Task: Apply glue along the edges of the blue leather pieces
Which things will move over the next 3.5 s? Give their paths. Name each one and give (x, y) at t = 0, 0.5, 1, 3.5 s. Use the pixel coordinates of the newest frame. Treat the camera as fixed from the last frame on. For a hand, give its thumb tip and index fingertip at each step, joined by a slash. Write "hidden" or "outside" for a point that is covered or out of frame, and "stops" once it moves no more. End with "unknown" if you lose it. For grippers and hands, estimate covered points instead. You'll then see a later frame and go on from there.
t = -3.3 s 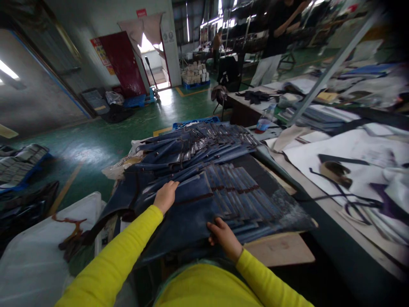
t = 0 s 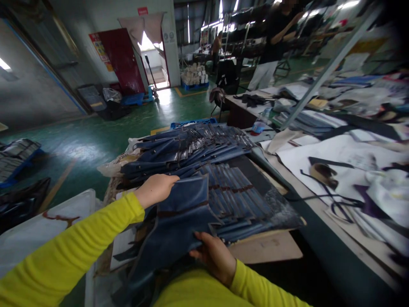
blue leather piece with brown stripe: (177, 222) (179, 224) (177, 225) (173, 206)
left hand: (172, 185)/(178, 183) (174, 195)/(180, 194) (178, 200)/(180, 198) (198, 203)/(197, 195)

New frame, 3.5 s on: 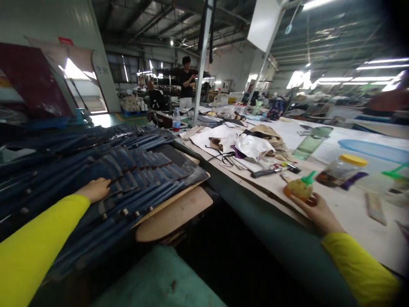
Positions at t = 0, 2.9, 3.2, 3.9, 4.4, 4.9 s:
glue bottle with green nozzle: hidden (147, 115) (135, 119) (103, 127) (103, 136) (105, 141)

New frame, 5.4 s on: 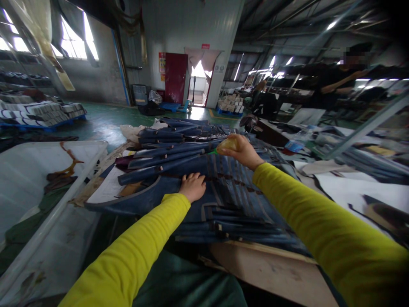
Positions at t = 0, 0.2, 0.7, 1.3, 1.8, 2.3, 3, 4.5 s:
glue bottle with green nozzle: (227, 148) (227, 148) (227, 149) (226, 158) (227, 158) (229, 166) (232, 172) (238, 184)
right hand: (223, 151)/(227, 138) (223, 152)/(228, 139) (223, 153)/(229, 140) (223, 158)/(226, 148) (224, 156)/(228, 147) (226, 160)/(229, 154) (227, 167)/(228, 162) (238, 179)/(234, 169)

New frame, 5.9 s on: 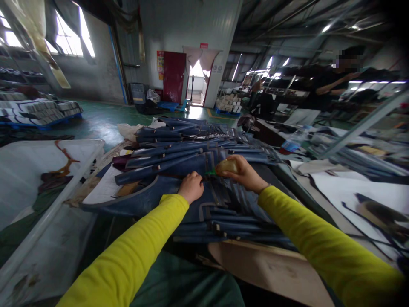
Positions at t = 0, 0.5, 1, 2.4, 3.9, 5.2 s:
glue bottle with green nozzle: (226, 169) (223, 160) (224, 152) (233, 155) (237, 169) (250, 188)
right hand: (224, 173)/(227, 160) (222, 166)/(225, 154) (222, 159)/(226, 147) (232, 156)/(236, 146) (234, 164)/(234, 158) (248, 181)/(242, 174)

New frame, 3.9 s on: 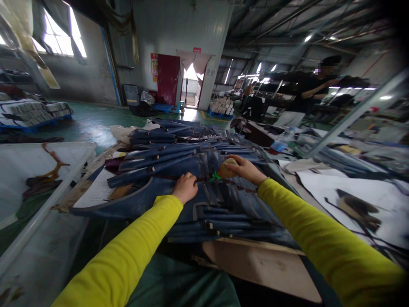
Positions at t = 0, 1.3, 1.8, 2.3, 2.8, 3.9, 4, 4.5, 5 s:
glue bottle with green nozzle: (228, 169) (240, 186) (235, 182) (231, 178) hidden (222, 154) (222, 152) (224, 159) (232, 147)
right hand: (225, 164)/(225, 158) (238, 179)/(233, 173) (234, 178)/(232, 170) (231, 179)/(230, 166) unknown

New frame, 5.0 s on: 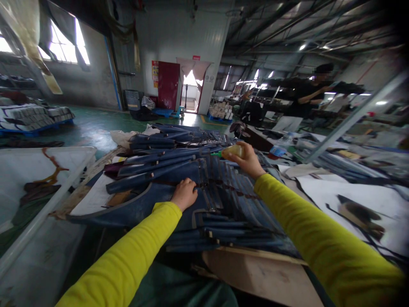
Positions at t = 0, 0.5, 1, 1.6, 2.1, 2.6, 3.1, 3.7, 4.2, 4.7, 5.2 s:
glue bottle with green nozzle: (231, 153) (230, 161) (231, 159) (231, 168) (233, 172) (234, 174) (238, 181) (245, 192) (243, 192) (239, 186) (234, 180)
right hand: (229, 155)/(236, 144) (229, 162)/(233, 152) (229, 159)/(233, 151) (229, 164)/(232, 160) (231, 167)/(233, 162) (232, 170)/(234, 164) (237, 176)/(237, 172) (244, 186)/(241, 179) (243, 188)/(241, 179) (240, 186)/(239, 174) (234, 183)/(236, 170)

